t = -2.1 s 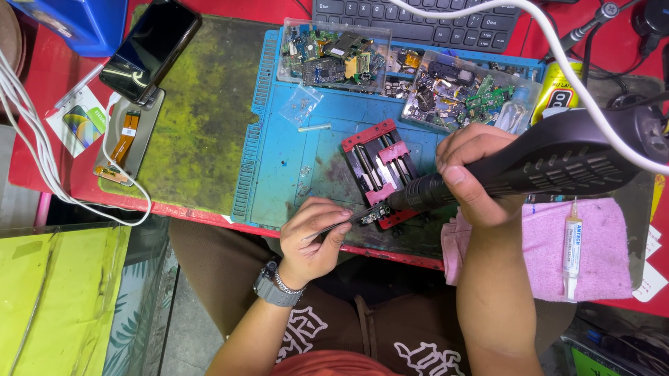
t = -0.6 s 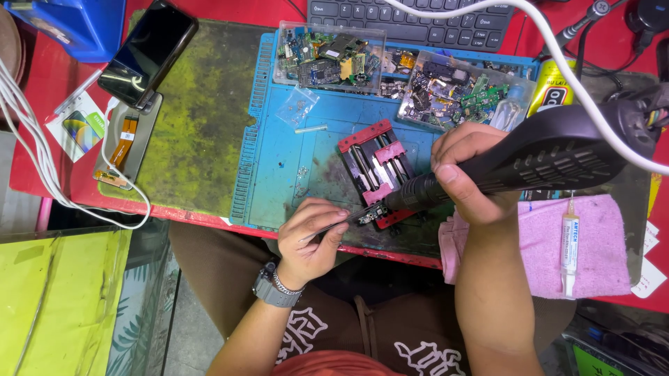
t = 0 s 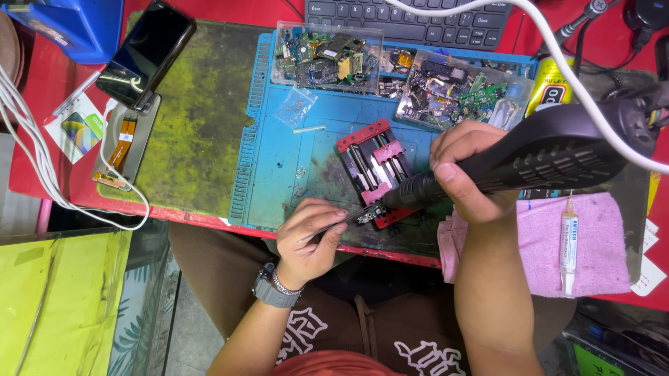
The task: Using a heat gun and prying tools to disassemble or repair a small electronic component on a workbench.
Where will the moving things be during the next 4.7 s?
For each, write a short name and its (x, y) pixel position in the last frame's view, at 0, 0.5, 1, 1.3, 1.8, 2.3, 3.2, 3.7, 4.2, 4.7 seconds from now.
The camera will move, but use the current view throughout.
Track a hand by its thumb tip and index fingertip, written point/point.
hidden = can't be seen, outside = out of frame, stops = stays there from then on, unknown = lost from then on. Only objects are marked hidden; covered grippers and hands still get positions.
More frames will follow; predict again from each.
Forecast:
black heat gun: (538, 156) (533, 155) (533, 154) (534, 155) (533, 155) (532, 155) (536, 153) (533, 152) (555, 135) (545, 137)
metal tweezers: (330, 227) (330, 227) (329, 227) (329, 226) (330, 226) (329, 227) (330, 227) (329, 227) (304, 229) (255, 204)
left hand: (344, 221)/(345, 218) (342, 221)/(345, 218) (342, 221)/(345, 218) (344, 221)/(345, 218) (343, 222)/(346, 218) (343, 222)/(346, 218) (343, 222)/(346, 218) (343, 222)/(346, 218) (321, 227)/(321, 219) (259, 205)/(259, 200)
right hand: (436, 162)/(439, 174) (440, 164)/(441, 174) (440, 162)/(441, 174) (440, 161)/(441, 171) (437, 161)/(440, 172) (435, 162)/(438, 173) (444, 158)/(448, 168) (436, 159)/(439, 170) (527, 114)/(509, 126) (500, 123)/(492, 132)

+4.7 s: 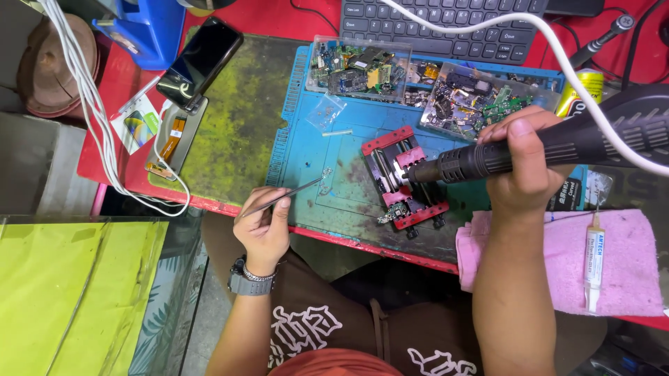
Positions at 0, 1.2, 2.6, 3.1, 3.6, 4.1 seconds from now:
black heat gun: (559, 143) (551, 144) (552, 139) (543, 140) stops
metal tweezers: (282, 196) (287, 195) (350, 222) stops
left hand: (286, 198)/(286, 193) (292, 196)/(294, 204) (362, 220)/(364, 214) (361, 219)/(364, 215) (365, 221)/(367, 218) (366, 221)/(368, 218)
right hand: (515, 129)/(509, 138) (509, 130)/(503, 141) (472, 148)/(470, 162) (460, 150)/(462, 162) stops

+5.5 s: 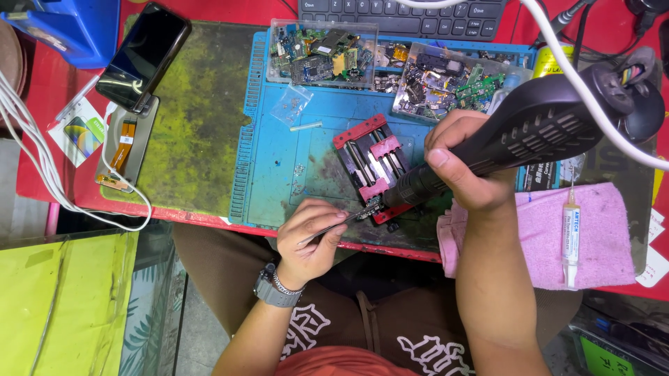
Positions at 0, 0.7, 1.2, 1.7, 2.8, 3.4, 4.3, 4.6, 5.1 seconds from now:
black heat gun: (512, 136) (513, 134) (517, 134) (517, 134) (520, 132) (524, 130) (546, 126) (537, 125) (533, 125)
metal tweezers: (327, 229) (327, 229) (328, 229) (328, 229) (327, 229) (329, 229) (256, 205) (249, 198) (251, 198)
left hand: (343, 222)/(346, 218) (343, 222)/(346, 218) (343, 222)/(346, 218) (343, 222)/(346, 218) (343, 223)/(346, 219) (345, 223)/(347, 219) (263, 207)/(259, 198) (255, 198)/(256, 194) (259, 197)/(260, 198)
right hand: (427, 150)/(434, 163) (430, 148)/(434, 161) (432, 148)/(436, 160) (432, 148)/(436, 159) (436, 147)/(438, 158) (438, 147)/(439, 159) (500, 118)/(483, 131) (484, 122)/(474, 134) (483, 122)/(471, 133)

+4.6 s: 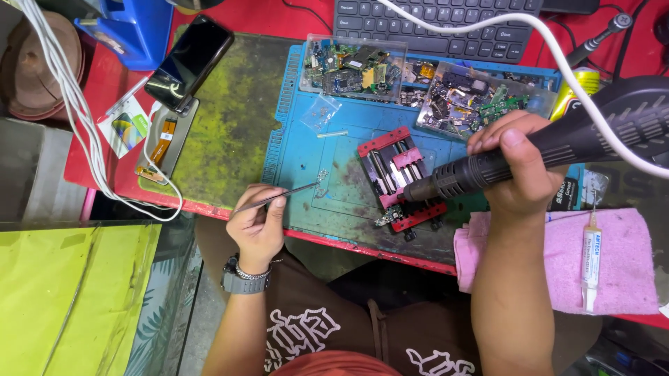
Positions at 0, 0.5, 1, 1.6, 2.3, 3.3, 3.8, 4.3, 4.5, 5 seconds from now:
black heat gun: (559, 143) (555, 143) (556, 143) (556, 144) outside hidden hidden hidden hidden hidden
metal tweezers: (276, 196) (278, 196) (280, 196) (279, 197) (262, 189) (267, 191) (269, 195) (264, 199) (268, 212) (326, 248)
left hand: (282, 196)/(283, 193) (285, 196)/(286, 197) (287, 197)/(287, 192) (286, 198)/(286, 192) (262, 192)/(264, 183) (271, 195)/(272, 189) (272, 199)/(272, 193) (267, 202)/(271, 193) (277, 212)/(278, 209) (331, 248)/(331, 242)
right hand: (507, 138)/(496, 148) (506, 137)/(493, 148) (508, 139)/(494, 150) (506, 139)/(495, 150) outside unknown

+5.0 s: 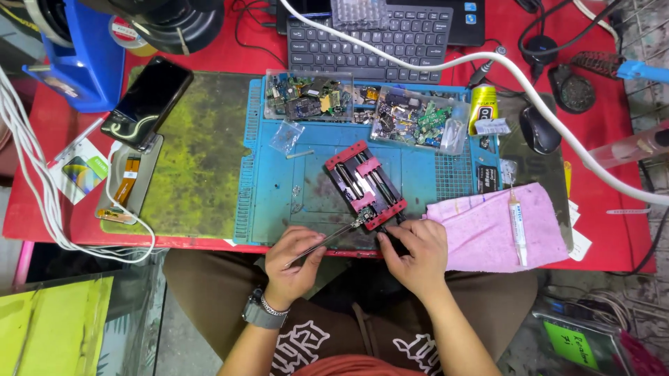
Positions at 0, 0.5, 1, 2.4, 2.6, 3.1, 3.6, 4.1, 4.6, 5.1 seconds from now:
metal tweezers: (320, 244) (317, 229) (311, 222) (215, 101) (250, 121) (398, 111) (396, 99) stops
left hand: (325, 244)/(324, 238) (314, 230)/(314, 222) (314, 223)/(316, 218) (227, 103)/(228, 100) (257, 122)/(258, 118) (405, 119)/(407, 111) (403, 102)/(404, 101) (400, 99)/(399, 96) (391, 99)/(390, 95) (397, 100)/(396, 99)
right hand: (381, 234)/(386, 229) (383, 233)/(387, 232) (386, 240)/(385, 238) (400, 248)/(399, 248) (401, 249)/(400, 249) (405, 248)/(404, 251) stops

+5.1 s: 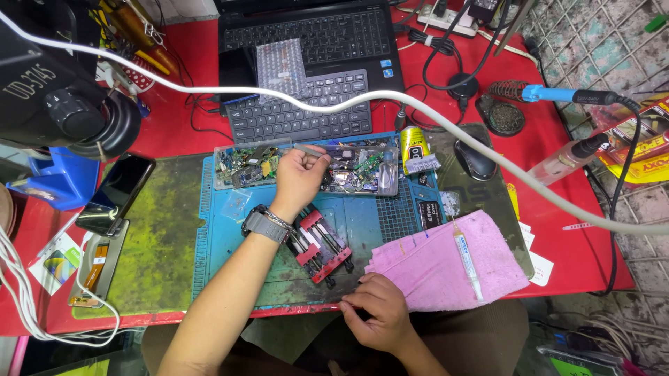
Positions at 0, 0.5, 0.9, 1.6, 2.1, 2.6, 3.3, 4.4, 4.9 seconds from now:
metal tweezers: (322, 156) (301, 166) (256, 222) (246, 247) (256, 257) (259, 260) stops
long green circuit board: (368, 164) (367, 169) (339, 231) (316, 255) (316, 259) stops
left hand: (327, 157)/(326, 155) (309, 167)/(310, 164) (259, 221)/(259, 217) (251, 248)/(250, 242) (258, 255)/(256, 249) (261, 259)/(260, 253) stops
right hand: (341, 302)/(343, 304) (341, 301)/(343, 303) (338, 300)/(340, 299) (325, 288)/(351, 247) (328, 281)/(348, 247) (331, 280)/(346, 248) (335, 277)/(344, 250) (322, 302)/(322, 289) (323, 299)/(324, 287)

